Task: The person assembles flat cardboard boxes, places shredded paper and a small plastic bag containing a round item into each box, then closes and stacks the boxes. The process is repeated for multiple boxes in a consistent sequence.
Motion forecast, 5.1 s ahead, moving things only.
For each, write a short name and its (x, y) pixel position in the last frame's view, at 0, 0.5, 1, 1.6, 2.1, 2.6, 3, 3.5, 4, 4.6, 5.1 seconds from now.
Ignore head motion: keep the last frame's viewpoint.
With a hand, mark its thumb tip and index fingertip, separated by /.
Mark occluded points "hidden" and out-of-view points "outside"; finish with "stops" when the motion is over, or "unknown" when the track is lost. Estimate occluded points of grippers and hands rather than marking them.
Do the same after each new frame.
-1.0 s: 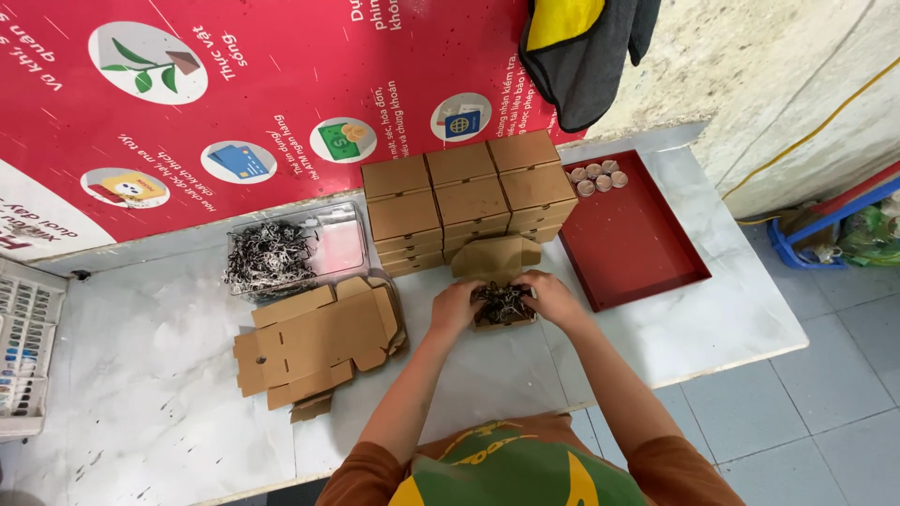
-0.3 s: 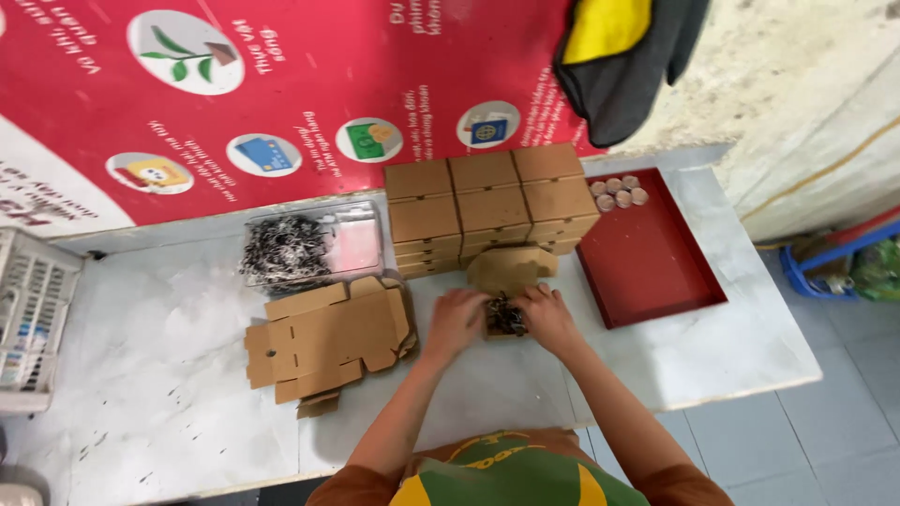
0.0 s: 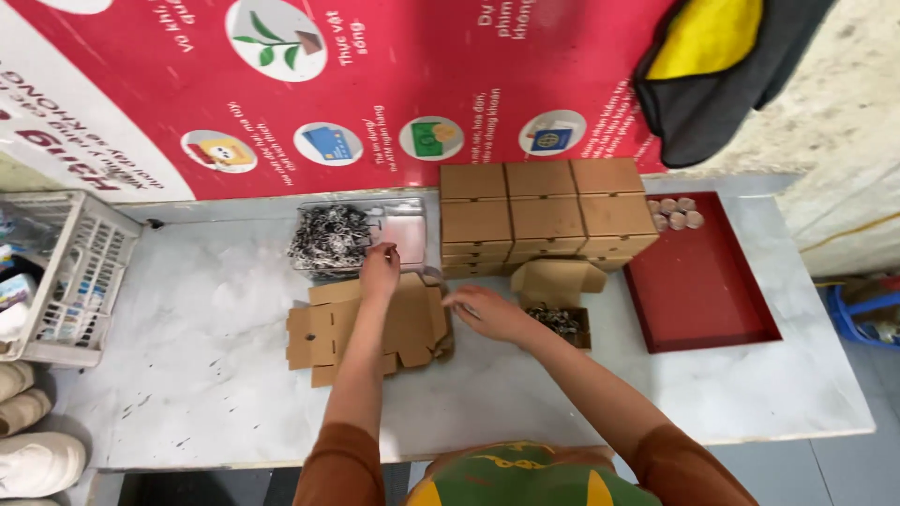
small clear plastic bag: hidden (399, 238) (386, 240) (393, 233) (383, 238) (484, 287) (590, 335) (635, 321) (636, 307) (635, 309) (648, 321)
small round pinkish disc: (660, 222) (660, 222) (660, 222) (660, 222) (660, 222) (660, 222) (660, 222) (660, 222) (660, 222) (667, 231) (652, 289)
left hand: (393, 251)/(393, 245) (384, 265)/(390, 253) (388, 240)/(382, 242) (387, 226)/(388, 232) (362, 237)/(366, 232) (462, 291)/(464, 290) (581, 339)/(590, 322) (623, 303)/(620, 301) (616, 301)/(621, 293) (611, 306)/(614, 299) (629, 319)/(634, 311)
right hand: (455, 311)/(444, 306) (399, 261)/(385, 252) (399, 257)/(399, 244) (398, 258)/(391, 247) (397, 250)/(398, 222) (506, 299)/(512, 282) (586, 344)/(589, 334) (642, 340)/(638, 339) (646, 247)/(664, 230) (670, 240)/(674, 226) (673, 297)/(666, 272)

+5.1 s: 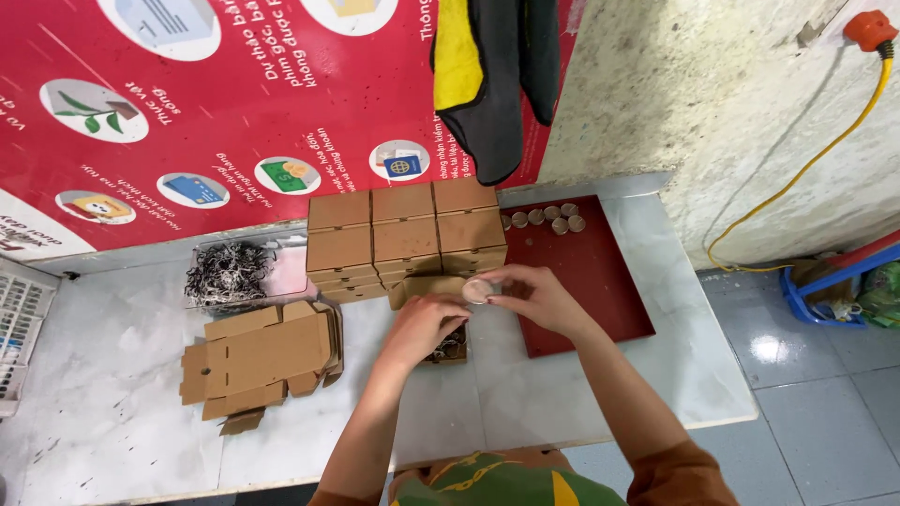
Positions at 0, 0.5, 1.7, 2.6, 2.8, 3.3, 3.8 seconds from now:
small brown cardboard box with hinged lid: (444, 336) (444, 336) (444, 336) (438, 332) (440, 332) (426, 326) (433, 332)
clump of black and white shredded paper: (449, 343) (449, 343) (449, 343) (436, 342) (437, 341) (423, 337) hidden
small clear plastic bag: (471, 322) (451, 328) (438, 330) (440, 342) (439, 343) (425, 338) hidden
small round pinkish disc: (477, 291) (454, 315) (442, 333) (443, 346) (443, 346) (430, 342) hidden
left hand: (461, 321)/(467, 313) (448, 333)/(448, 326) (413, 331)/(411, 329) (440, 374)/(408, 322) (437, 371)/(408, 324) (431, 378)/(385, 315) (425, 366)/(365, 304)
right hand: (493, 296)/(485, 273) (472, 317)/(454, 313) (465, 327)/(467, 325) (463, 341)/(472, 317) (473, 334)/(472, 323) (450, 334)/(458, 302) (480, 309)/(483, 278)

